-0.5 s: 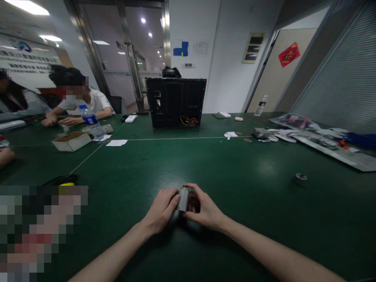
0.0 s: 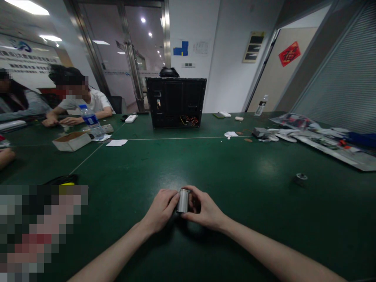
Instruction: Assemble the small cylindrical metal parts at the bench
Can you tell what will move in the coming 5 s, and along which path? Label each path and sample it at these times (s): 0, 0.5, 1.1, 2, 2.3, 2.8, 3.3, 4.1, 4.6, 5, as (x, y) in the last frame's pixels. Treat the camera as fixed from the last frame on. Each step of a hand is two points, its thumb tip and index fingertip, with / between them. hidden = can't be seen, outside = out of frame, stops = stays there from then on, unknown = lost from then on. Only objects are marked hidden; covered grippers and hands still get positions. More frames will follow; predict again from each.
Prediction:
larger silver metal cylinder: (183, 201) (181, 201) (185, 202) (182, 200) (182, 202) (271, 185) (339, 199) stops
tiny metal screw: hidden hidden hidden hidden hidden (190, 205) (190, 205) (188, 198) (186, 194) (186, 192)
left hand: (181, 194)/(179, 207) (185, 204)/(182, 202) (187, 211)/(184, 204) (187, 209)/(183, 193) (188, 214)/(184, 191) (189, 217)/(184, 191) (190, 217)/(186, 193) (184, 211)/(185, 199) stops
right hand: (182, 218)/(182, 191) (184, 218)/(180, 192) (188, 197)/(187, 198) (189, 211)/(184, 196) (184, 211)/(180, 199) (267, 189)/(267, 183) (325, 193)/(342, 187) (188, 203)/(187, 204) (189, 196)/(190, 192) (189, 195)/(187, 191)

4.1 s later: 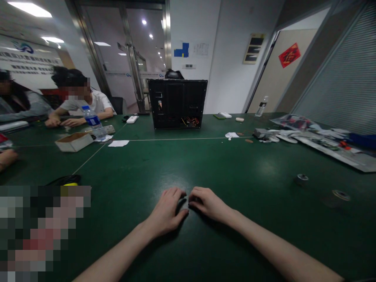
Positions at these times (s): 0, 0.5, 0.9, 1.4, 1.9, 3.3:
tiny metal screw: (191, 198) (190, 194) (189, 192) (192, 190) (193, 193) hidden
left hand: (187, 211)/(188, 199) (187, 210)/(188, 200) (187, 210)/(187, 200) (188, 209)/(189, 200) (189, 211)/(189, 201) (197, 188)/(196, 192)
right hand: (191, 204)/(190, 204) (192, 196)/(193, 192) (192, 196)/(190, 191) (194, 189)/(193, 190) (195, 193)/(194, 194) (200, 192)/(196, 191)

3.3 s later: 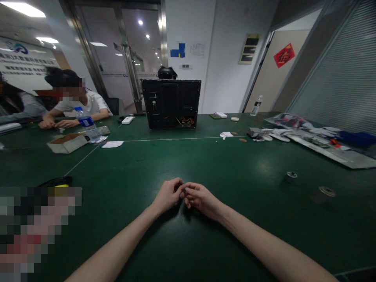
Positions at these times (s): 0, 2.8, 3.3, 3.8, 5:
smaller gray metal cylinder: (291, 177) (291, 177) (291, 177) (247, 169) (179, 190)
left hand: (185, 188)/(184, 192) (185, 193)/(185, 194) (185, 194)/(185, 195) (185, 194)/(185, 193) (184, 192)/(185, 184)

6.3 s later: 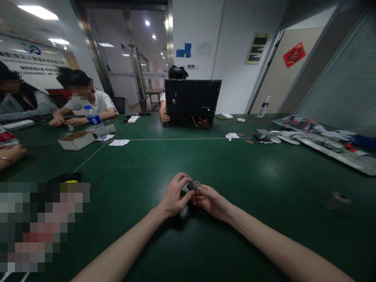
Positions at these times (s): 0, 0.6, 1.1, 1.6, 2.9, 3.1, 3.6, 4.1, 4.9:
smaller gray metal cylinder: (194, 186) (195, 188) (192, 189) (191, 186) (190, 191) (191, 191) (192, 192) (190, 193) (303, 178)
left hand: (193, 192)/(195, 186) (193, 194)/(195, 187) (190, 193)/(192, 185) (193, 193)/(192, 182) (191, 195)/(190, 191) (192, 195)/(191, 192) (191, 188)/(190, 185) (183, 178)/(187, 182) (186, 180)/(189, 185)
right hand: (197, 189)/(192, 189) (199, 191)/(192, 188) (197, 194)/(192, 184) (196, 194)/(192, 181) (197, 193)/(191, 189) (198, 190)/(193, 190) (201, 194)/(201, 192) (192, 198)/(187, 189) (296, 175)/(304, 176)

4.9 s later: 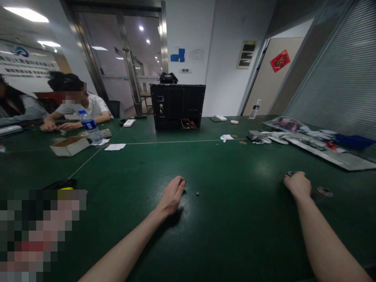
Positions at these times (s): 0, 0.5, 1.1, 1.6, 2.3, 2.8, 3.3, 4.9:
tiny metal screw: (197, 193) (197, 193) (193, 191) (190, 189) (191, 187) (190, 188) (191, 189) hidden
right hand: (285, 173)/(292, 174) (243, 166)/(249, 155) (187, 197)/(187, 194) (192, 188)/(191, 189) (194, 189)/(193, 185) (194, 188)/(193, 186) (193, 187)/(194, 186) (288, 172)/(288, 171)

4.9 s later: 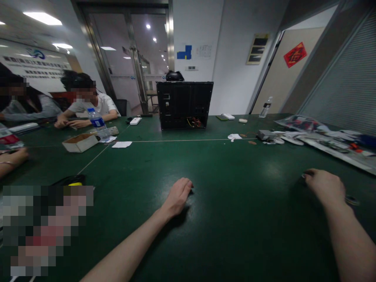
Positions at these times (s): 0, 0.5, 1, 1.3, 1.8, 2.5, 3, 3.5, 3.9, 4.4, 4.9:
larger silver metal cylinder: (351, 203) (318, 189) (294, 179) (214, 188) (196, 197) (200, 196) (199, 192) stops
left hand: (191, 182)/(194, 191) (191, 183)/(195, 192) (191, 183)/(194, 191) (187, 180)/(193, 187) (186, 179)/(192, 187) (196, 186)/(196, 189) (200, 196)/(196, 191) (198, 189)/(197, 191) (200, 192)/(195, 194) (198, 190)/(195, 195) (200, 193)/(198, 191)

